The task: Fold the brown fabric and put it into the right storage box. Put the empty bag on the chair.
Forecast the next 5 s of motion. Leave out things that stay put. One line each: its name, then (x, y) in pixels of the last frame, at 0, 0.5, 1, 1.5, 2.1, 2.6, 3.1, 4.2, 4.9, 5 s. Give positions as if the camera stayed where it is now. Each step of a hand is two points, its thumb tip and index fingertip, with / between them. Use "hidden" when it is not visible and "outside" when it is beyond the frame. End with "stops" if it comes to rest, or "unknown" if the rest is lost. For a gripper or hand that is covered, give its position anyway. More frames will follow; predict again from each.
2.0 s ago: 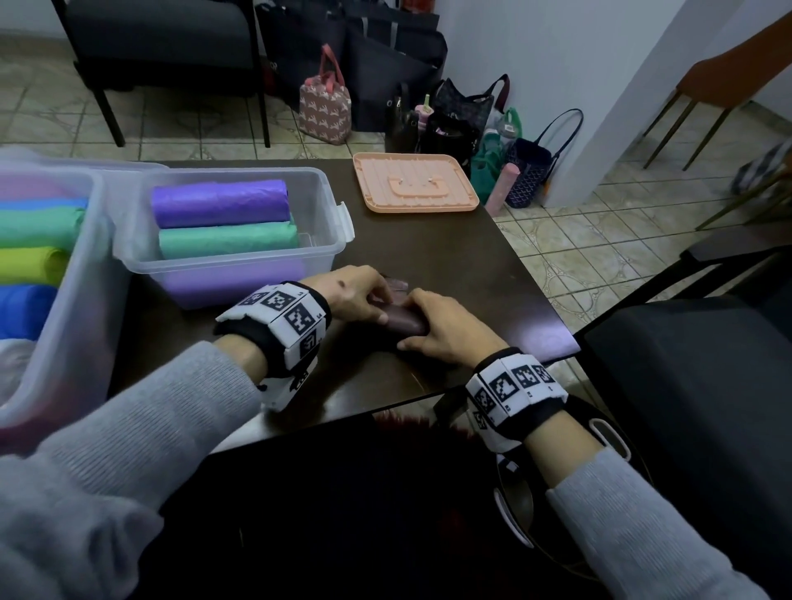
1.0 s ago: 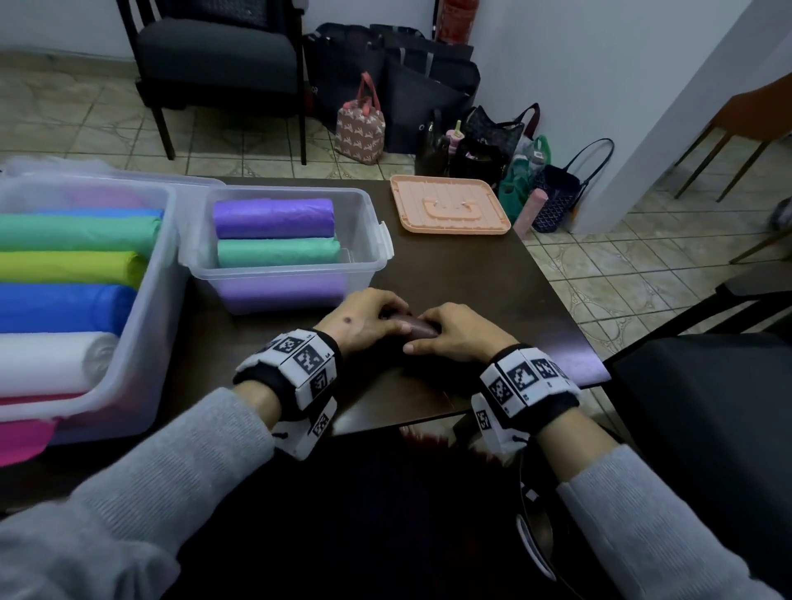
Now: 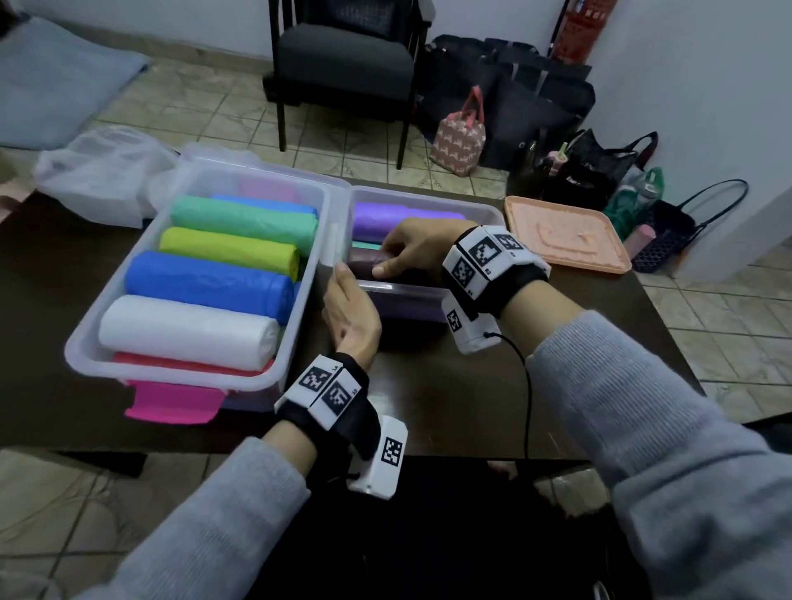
brown fabric roll: (386, 266) (387, 269) (393, 265) (389, 262) (375, 262) (406, 265) stops
white mesh zipper bag: (109, 173) (109, 173) (109, 173) (109, 173) (109, 173) (109, 173) (109, 173) (104, 176) (143, 30) (161, 21)
clear lid with pink handle: (266, 183) (266, 183) (266, 183) (266, 183) (266, 183) (266, 183) (266, 183) (248, 203) (256, 199) (255, 199)
left hand: (335, 261)/(339, 261) (336, 264)/(342, 262) (335, 259)/(346, 261) (337, 254)/(344, 255) (339, 253)/(346, 260) (394, 162)/(405, 161) (175, 127)/(168, 134) (189, 186)/(185, 182) (180, 204)/(181, 199) (178, 207)/(178, 206)
right hand: (372, 270)/(400, 270) (375, 260)/(371, 255) (389, 230)/(396, 193) (386, 241)/(396, 208) (363, 252)/(394, 212) (351, 152)/(371, 142) (188, 74)/(206, 87) (171, 171)/(174, 162) (201, 45)/(181, 31) (218, 34)/(199, 18)

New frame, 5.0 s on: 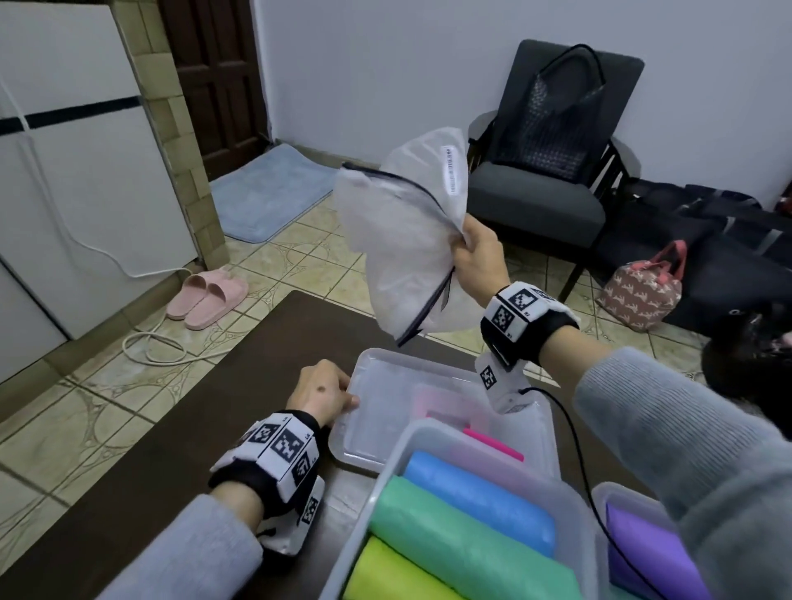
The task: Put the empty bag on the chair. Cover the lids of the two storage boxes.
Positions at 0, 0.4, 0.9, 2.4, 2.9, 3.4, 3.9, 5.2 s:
white mesh zipper bag: (408, 233) (528, 253) outside hidden hidden hidden hidden hidden
large clear box with pink latches: (458, 538) (458, 538) (458, 538) (458, 538) (458, 538) (458, 538) outside outside
small clear box with white latches: (643, 544) (643, 544) (643, 544) (643, 544) (643, 544) (643, 544) (669, 594) outside
clear lid with pink handle: (439, 411) (533, 536) stops
left hand: (355, 402)/(354, 396) (369, 377)/(337, 365) outside/(772, 528) outside outside outside/(749, 570) (578, 555)/(568, 530) outside
right hand: (454, 236)/(438, 217) (588, 249)/(561, 214) outside unknown

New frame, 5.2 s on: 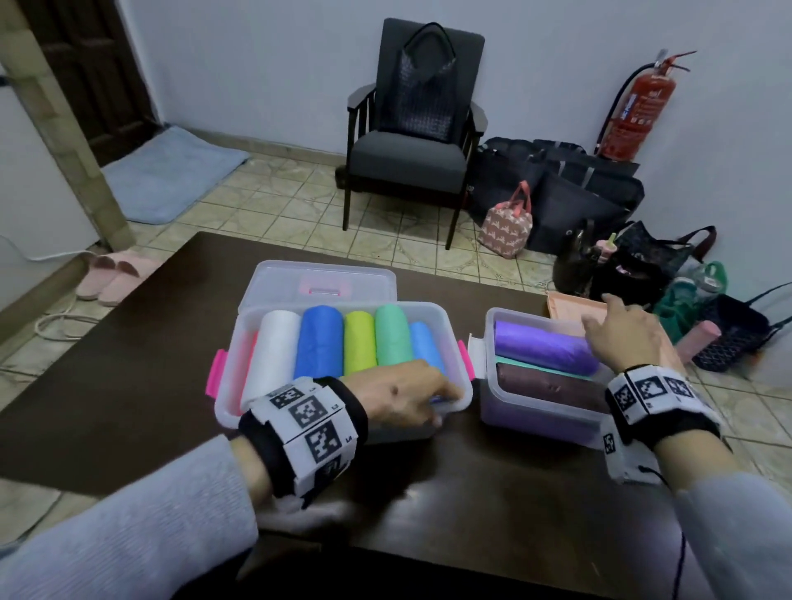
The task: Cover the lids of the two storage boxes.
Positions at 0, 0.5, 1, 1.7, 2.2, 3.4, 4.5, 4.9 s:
large clear box with pink latches: (340, 365) (346, 369) (351, 374) (350, 368) (344, 405) (315, 363) (325, 370) (328, 368)
small clear box with white latches: (557, 381) (572, 375) stops
clear lid with pink handle: (322, 286) (322, 286) (334, 276) (335, 237) (332, 334) (312, 311) stops
left hand: (438, 418)/(437, 418) (339, 307)/(354, 302) (342, 310)/(360, 308) (309, 304)/(322, 301) (231, 303)/(238, 344) (227, 291)/(214, 282) (378, 297)/(364, 266) (381, 297)/(370, 267)
right hand: (587, 319)/(604, 302) (385, 260)/(385, 242) (373, 311)/(363, 264) (408, 260)/(407, 243) (434, 378)/(391, 347) (404, 310)/(414, 287) (404, 318)/(402, 322) (403, 318)/(403, 322)

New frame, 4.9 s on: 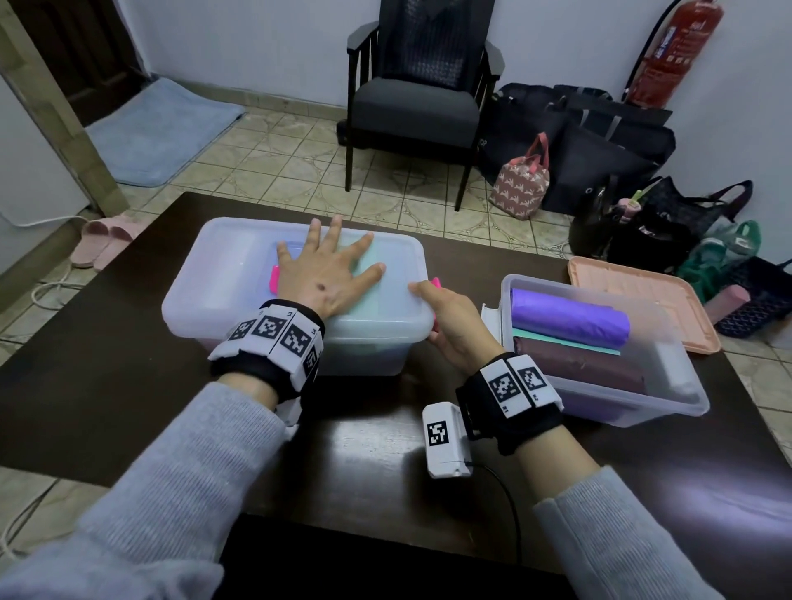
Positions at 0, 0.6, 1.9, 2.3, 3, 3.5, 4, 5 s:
large clear box with pink latches: (324, 344) (324, 347) (314, 342) (309, 332) (316, 327) stops
clear lid with pink handle: (301, 280) (302, 282) (333, 284) (328, 273) (320, 275) (313, 276) (305, 271) (292, 265)
left hand: (382, 263)/(369, 229) (383, 263)/(369, 230) (209, 260)/(183, 283) (200, 241)/(186, 246) (303, 241)/(300, 220) (309, 247)/(305, 223) (308, 247)/(303, 220) (507, 296)/(494, 263)
right hand: (407, 287)/(408, 291) (415, 282)/(421, 267) (270, 279)/(310, 238) (267, 268)/(308, 230) (359, 236)/(357, 234) (355, 253)/(357, 229) (375, 246)/(383, 222) (727, 346)/(733, 354)

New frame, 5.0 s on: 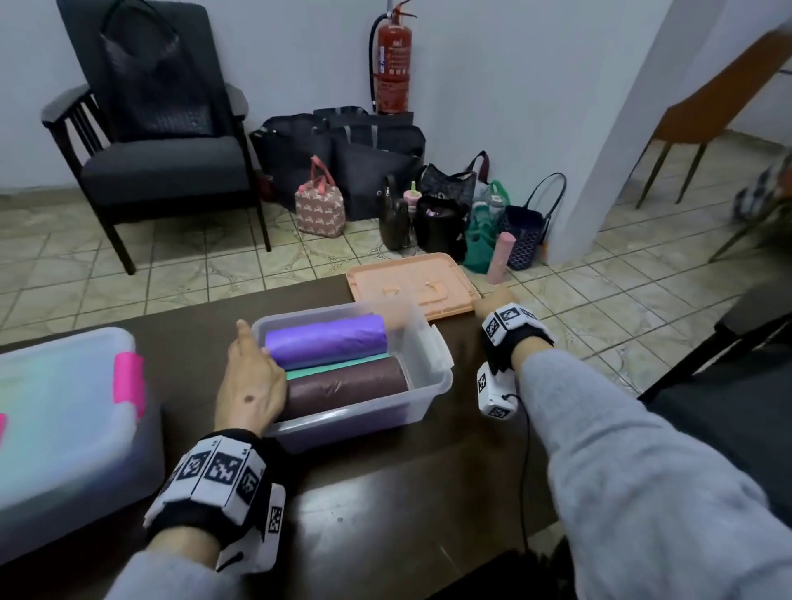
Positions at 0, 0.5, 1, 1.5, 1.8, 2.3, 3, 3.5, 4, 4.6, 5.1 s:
small clear box with white latches: (350, 374) (350, 374) (333, 399) (304, 477) (304, 477) (304, 477) (325, 454) (321, 451) (288, 459) (296, 450) (301, 445)
peach lid with white handle: (415, 287) (414, 289) (423, 260) (344, 366) (330, 385) (336, 382) (315, 373) (309, 376) (318, 373) stops
left hand: (261, 349)/(241, 319) (259, 353)/(244, 317) (239, 377)/(229, 336) (184, 372)/(200, 366) (215, 373)/(236, 402) (234, 390)/(231, 395) (343, 367)/(330, 331) (321, 352)/(316, 320) (222, 414)/(237, 423) (224, 394)/(221, 371) (135, 347)/(113, 307)
right hand: (476, 299)/(486, 302) (453, 312)/(479, 309) (448, 264)/(452, 249) (284, 423)/(264, 405) (251, 474)/(236, 446) (396, 355)/(424, 362) (365, 359)/(396, 361) (368, 355)/(409, 324) (238, 383)/(270, 336) (239, 384)/(267, 337) (241, 374)/(283, 330)

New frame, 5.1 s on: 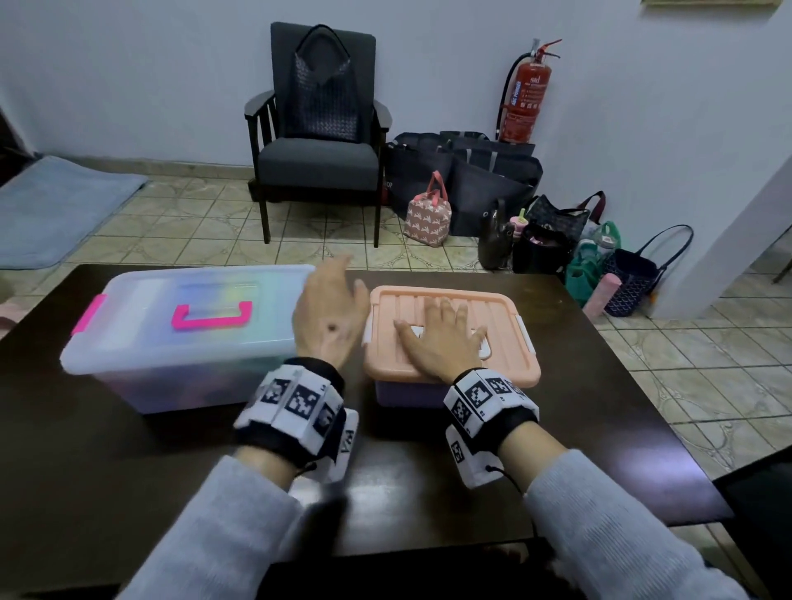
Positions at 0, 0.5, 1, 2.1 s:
large clear box with pink latches: (198, 374) (221, 365) (248, 328) (266, 288)
small clear box with white latches: (427, 388) (418, 380) (399, 336) (396, 302)
clear lid with pink handle: (204, 315) (210, 312) (239, 279) (256, 245)
peach lid with white handle: (450, 334) (441, 329) (419, 289) (416, 260)
left hand: (357, 274)/(344, 245) (274, 299)/(233, 278) (297, 265)/(260, 249) (304, 233)/(269, 219)
right hand: (399, 319)/(428, 297) (384, 325)/(432, 298) (365, 286)/(407, 265) (370, 253)/(407, 240)

